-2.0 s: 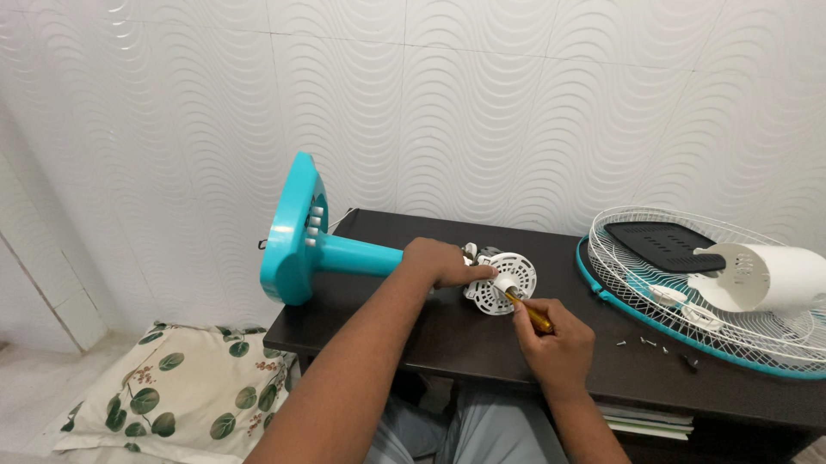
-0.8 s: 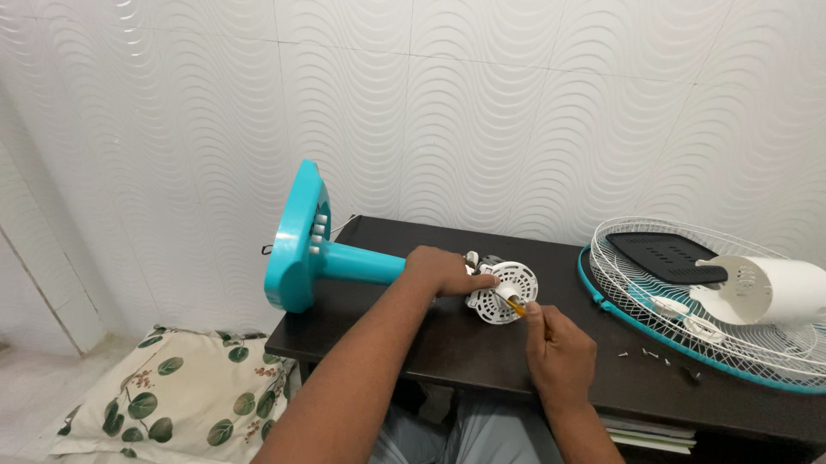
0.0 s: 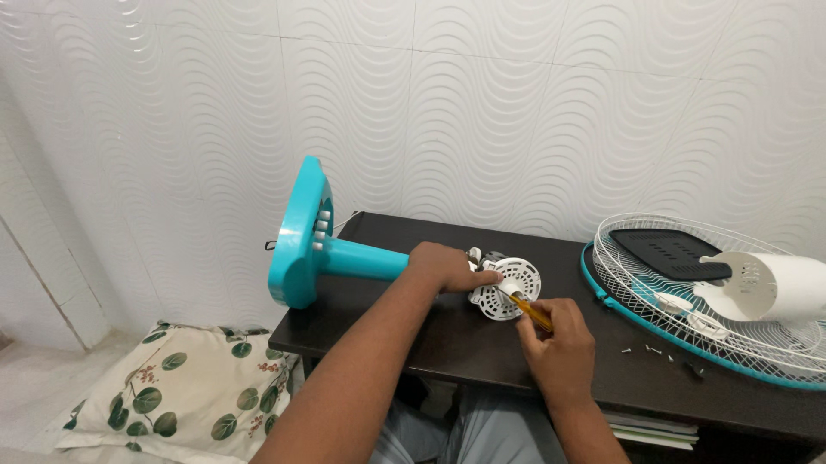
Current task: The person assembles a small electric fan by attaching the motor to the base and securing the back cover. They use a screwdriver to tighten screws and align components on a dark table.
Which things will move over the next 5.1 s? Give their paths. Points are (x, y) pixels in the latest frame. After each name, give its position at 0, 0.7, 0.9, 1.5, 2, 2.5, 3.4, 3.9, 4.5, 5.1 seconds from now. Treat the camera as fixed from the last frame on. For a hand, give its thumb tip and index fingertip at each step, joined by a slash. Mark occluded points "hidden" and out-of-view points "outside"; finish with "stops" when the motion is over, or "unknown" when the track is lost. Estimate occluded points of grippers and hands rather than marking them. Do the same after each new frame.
yellow-handled screwdriver: (527, 308) (519, 302) (521, 302) (517, 302) (516, 303) (525, 305) (520, 300) (517, 300) (514, 326) (754, 398)
left hand: (500, 282)/(462, 275) (500, 282)/(463, 273) (500, 282)/(462, 274) (502, 283)/(461, 276) (501, 283)/(461, 271) (501, 283)/(461, 273) (503, 284)/(460, 274) (504, 284)/(462, 273) (502, 283)/(462, 273) (503, 285)/(452, 288)
right hand: (522, 314)/(536, 305) (519, 303)/(533, 305) (523, 310)/(536, 305) (523, 316)/(529, 303) (519, 310)/(529, 308) (527, 322)/(528, 301) (519, 306)/(526, 301) (528, 314)/(524, 299) (507, 325)/(522, 321) (731, 388)/(733, 393)

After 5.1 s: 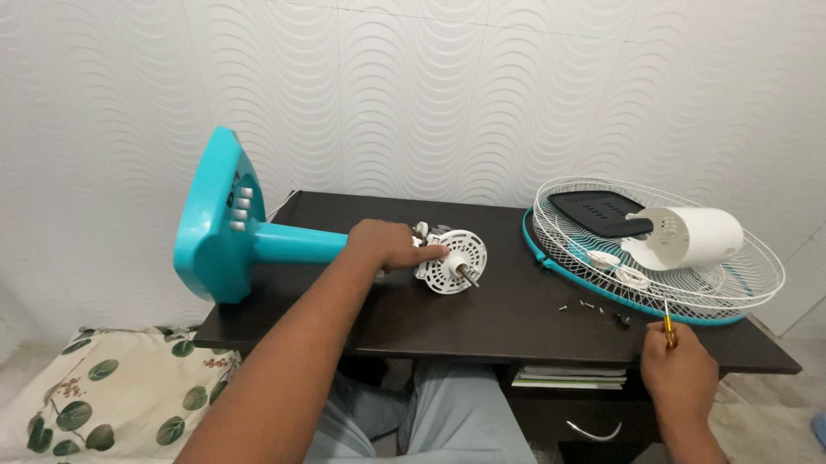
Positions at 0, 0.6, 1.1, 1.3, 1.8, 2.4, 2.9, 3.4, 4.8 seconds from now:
teal fan base with motor: (312, 245) (309, 245) (312, 244) (312, 243) (300, 251) stops
yellow-handled screwdriver: (670, 333) (591, 303) (585, 297) (587, 295) (521, 302) (484, 285) (480, 289) stops
right hand: (651, 327)/(653, 331) (584, 307)/(591, 300) (579, 303)/(588, 295) (582, 303)/(593, 294) (504, 303)/(500, 307) (464, 286)/(466, 277) (457, 287)/(463, 278) (457, 286)/(463, 278) (452, 287)/(461, 284)

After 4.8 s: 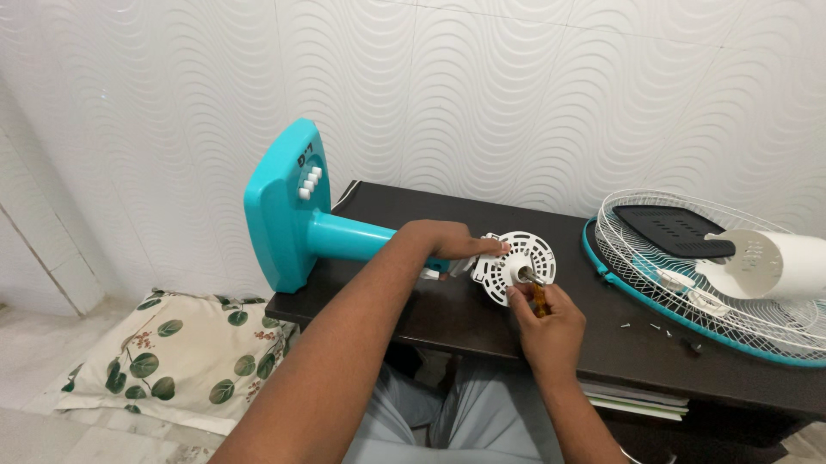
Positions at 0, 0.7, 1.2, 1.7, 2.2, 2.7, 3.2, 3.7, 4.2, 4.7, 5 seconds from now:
yellow-handled screwdriver: (537, 295) (536, 296) (538, 295) (537, 293) (541, 298) (541, 298) (541, 296) (553, 298) (547, 315) (554, 322) (552, 321)
right hand: (510, 290)/(519, 288) (509, 291)/(519, 289) (509, 288)/(519, 292) (507, 285)/(520, 291) (511, 292)/(520, 291) (513, 291)/(524, 289) (512, 290)/(522, 289) (561, 296)/(542, 294) (559, 313)/(556, 312) (549, 315)/(554, 313) (546, 313)/(551, 312)

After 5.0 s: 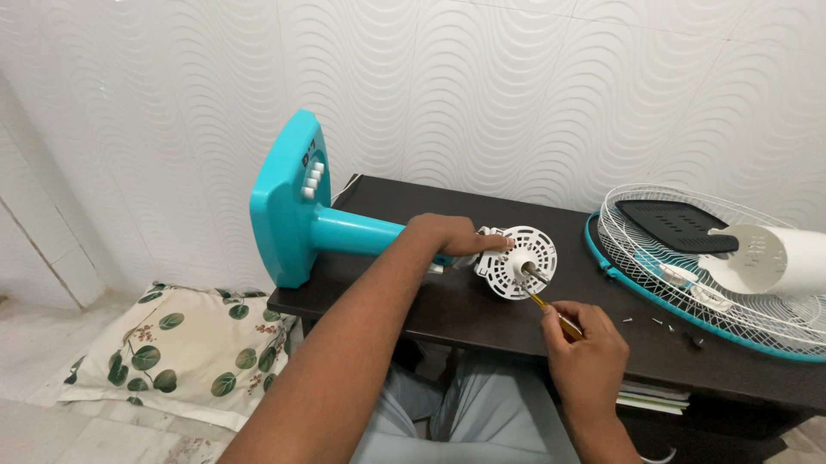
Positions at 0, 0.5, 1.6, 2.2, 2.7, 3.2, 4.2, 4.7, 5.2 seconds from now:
yellow-handled screwdriver: (556, 317) (543, 316) (542, 314) (544, 312) (542, 313) (542, 315) (537, 307) stops
left hand: (511, 248)/(466, 254) (515, 257)/(476, 247) (516, 258)/(477, 247) (517, 259)/(480, 244) (516, 265)/(481, 246) (516, 268)/(483, 246) (515, 271)/(482, 248) stops
right hand: (549, 309)/(555, 308) (541, 316)/(558, 313) (546, 317)/(555, 327) (544, 317)/(552, 310) (537, 313)/(549, 312) (538, 318)/(552, 311) (540, 309)/(551, 305) (543, 302)/(544, 311) (539, 322)/(547, 313)

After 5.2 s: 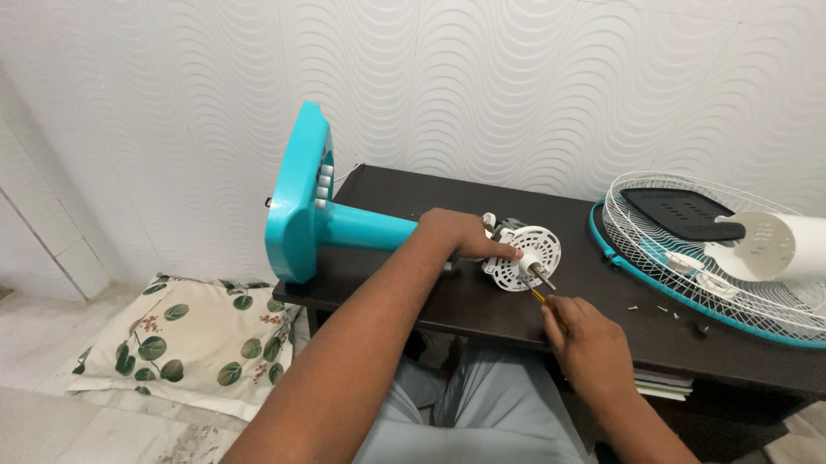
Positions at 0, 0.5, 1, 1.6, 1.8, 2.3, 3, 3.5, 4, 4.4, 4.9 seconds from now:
right hand: (544, 314)/(552, 305) (546, 300)/(549, 303) (533, 311)/(539, 297) (543, 308)/(552, 300) (541, 316)/(544, 294) (542, 294)/(533, 304) (536, 306)/(541, 298) (544, 294)/(538, 300) (537, 305)/(544, 291) (541, 293)/(538, 296) (546, 294)/(539, 305)

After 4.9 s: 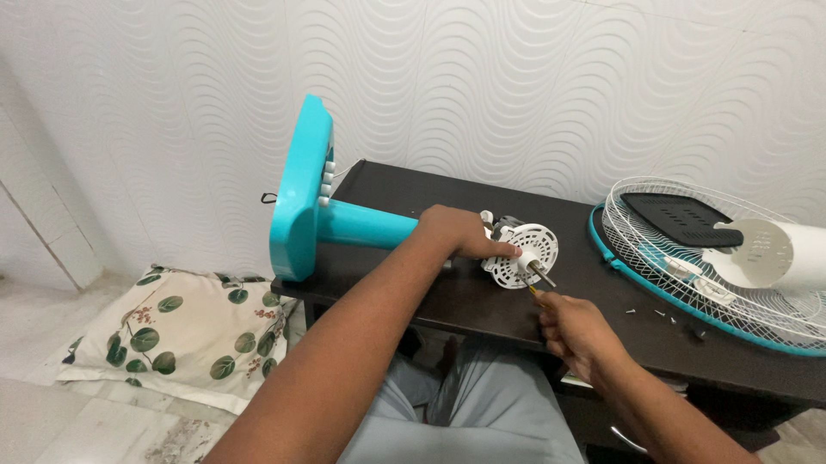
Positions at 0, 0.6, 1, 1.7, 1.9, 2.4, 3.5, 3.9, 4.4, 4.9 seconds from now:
teal fan base with motor: (381, 228) (381, 229) (379, 227) (382, 231) (379, 228) (380, 232) (362, 209) (397, 227) (413, 210) (423, 203)
yellow-handled screwdriver: (534, 293) (534, 294) (536, 291) (556, 304) (568, 310) (563, 258) (559, 274) (557, 272) (555, 276) (564, 279)
left hand: (518, 261)/(478, 236) (517, 262)/(476, 239) (516, 262)/(476, 234) (515, 262)/(475, 239) (514, 262)/(470, 243) (517, 264)/(469, 248) (491, 250)/(466, 203) (366, 202)/(285, 155) (349, 200)/(318, 179) (356, 214)/(326, 190)
right hand: (543, 297)/(536, 307) (536, 303)/(547, 308) (545, 289)/(535, 304) (554, 310)/(564, 313) (563, 313)/(576, 314) (563, 263)/(556, 272) (548, 275)/(547, 288) (549, 277)/(546, 294) (547, 282)/(551, 300) (549, 277)/(553, 297)

